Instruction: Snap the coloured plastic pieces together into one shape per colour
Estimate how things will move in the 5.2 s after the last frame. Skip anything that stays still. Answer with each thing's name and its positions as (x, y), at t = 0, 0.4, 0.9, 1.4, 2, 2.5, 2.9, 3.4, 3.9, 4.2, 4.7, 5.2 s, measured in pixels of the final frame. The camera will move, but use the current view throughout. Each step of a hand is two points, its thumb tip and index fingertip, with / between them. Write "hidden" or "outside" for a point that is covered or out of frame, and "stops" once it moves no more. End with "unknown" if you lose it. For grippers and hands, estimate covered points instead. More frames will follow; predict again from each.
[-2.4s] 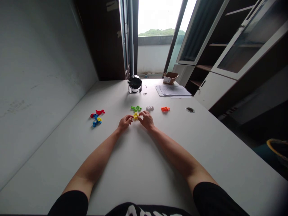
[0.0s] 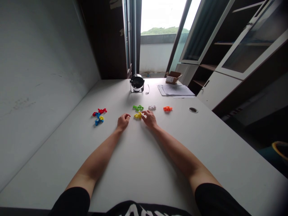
yellow plastic piece: (101, 118) (101, 118) (101, 118) (112, 117) (123, 115) (131, 117) (136, 118) stops
left hand: (129, 117)/(131, 117) (129, 117)/(131, 117) (119, 114)/(120, 114) (115, 116)/(119, 113) (122, 117)/(124, 115) (131, 116)/(131, 116) (136, 118)/(133, 118) (135, 120)/(135, 117) stops
right hand: (142, 116)/(141, 114) (142, 116)/(140, 114) (143, 116)/(141, 113) (143, 116)/(142, 114) (144, 116)/(142, 114) (141, 118)/(139, 116) (138, 122)/(137, 118) (138, 120)/(139, 118) (139, 119)/(141, 121) stops

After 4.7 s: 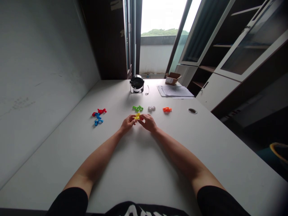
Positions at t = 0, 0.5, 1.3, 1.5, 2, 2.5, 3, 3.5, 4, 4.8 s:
yellow plastic piece: (137, 118) (137, 118) (137, 119) (138, 118) (146, 114) (145, 117) (143, 117) (142, 117) stops
left hand: (136, 120)/(137, 117) (136, 120)/(137, 118) (136, 119)/(138, 122) (136, 120)/(137, 122) (136, 122)/(138, 122) (136, 122)/(138, 123) (136, 122)/(138, 123) (136, 122)/(138, 123) (136, 122)/(138, 123) (110, 113)/(110, 113)
right hand: (138, 120)/(139, 119) (139, 119)/(140, 121) (137, 122)/(137, 118) (139, 120)/(139, 118) (146, 116)/(148, 113) (145, 116)/(147, 116) (145, 117)/(146, 116) (145, 117)/(144, 117) stops

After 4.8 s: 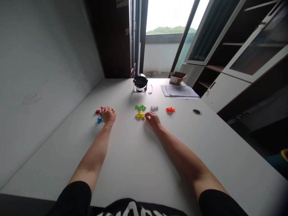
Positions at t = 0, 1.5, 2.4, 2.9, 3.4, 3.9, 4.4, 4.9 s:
left hand: (113, 111)/(113, 111) (137, 117)/(136, 116) (138, 118)/(139, 118) stops
right hand: (147, 116)/(145, 117) (145, 116)/(143, 116) (140, 120)/(139, 119) stops

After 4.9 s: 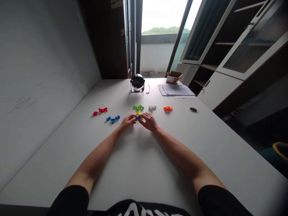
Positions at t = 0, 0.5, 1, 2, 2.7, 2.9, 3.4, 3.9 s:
blue plastic piece: (138, 118) (137, 119) (137, 119) (137, 119) (150, 115) stops
blue plastic piece: (117, 117) (117, 117) (117, 117) (117, 117) (117, 117) (119, 117) (123, 118) (127, 119)
left hand: (137, 119)/(138, 117) (136, 119)/(137, 117) (135, 118)/(136, 117) (137, 121)/(137, 117) (134, 119)/(135, 118) (127, 117)/(128, 116) (124, 118)/(126, 115) (127, 120)/(130, 118)
right hand: (139, 120)/(139, 118) (138, 121)/(138, 119) (138, 120)/(138, 119) (138, 121)/(138, 118) (150, 115)/(151, 114) (149, 115)/(151, 115) (148, 115)/(148, 115) (146, 115)/(145, 116)

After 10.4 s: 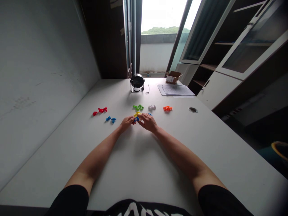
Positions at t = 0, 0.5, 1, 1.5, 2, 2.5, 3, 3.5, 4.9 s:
blue plastic piece: (136, 119) (136, 119) (136, 119) (136, 120) (148, 110) (152, 113) stops
blue plastic piece: (113, 120) (113, 120) (113, 120) (113, 120) (113, 120) (113, 120) hidden hidden (136, 118)
left hand: (135, 118)/(136, 122) (135, 117)/(136, 121) (134, 117)/(135, 123) (134, 118)/(134, 124) (135, 118)/(135, 124) (136, 122)/(134, 125) (120, 116)/(119, 117) (121, 122)/(124, 120) (137, 120)/(136, 116)
right hand: (138, 121)/(137, 117) (138, 121)/(138, 119) (138, 121)/(138, 119) (137, 123)/(136, 119) (148, 113)/(149, 111) (153, 113)/(155, 114) (154, 112)/(154, 114) (155, 112)/(154, 113) (139, 119)/(136, 116)

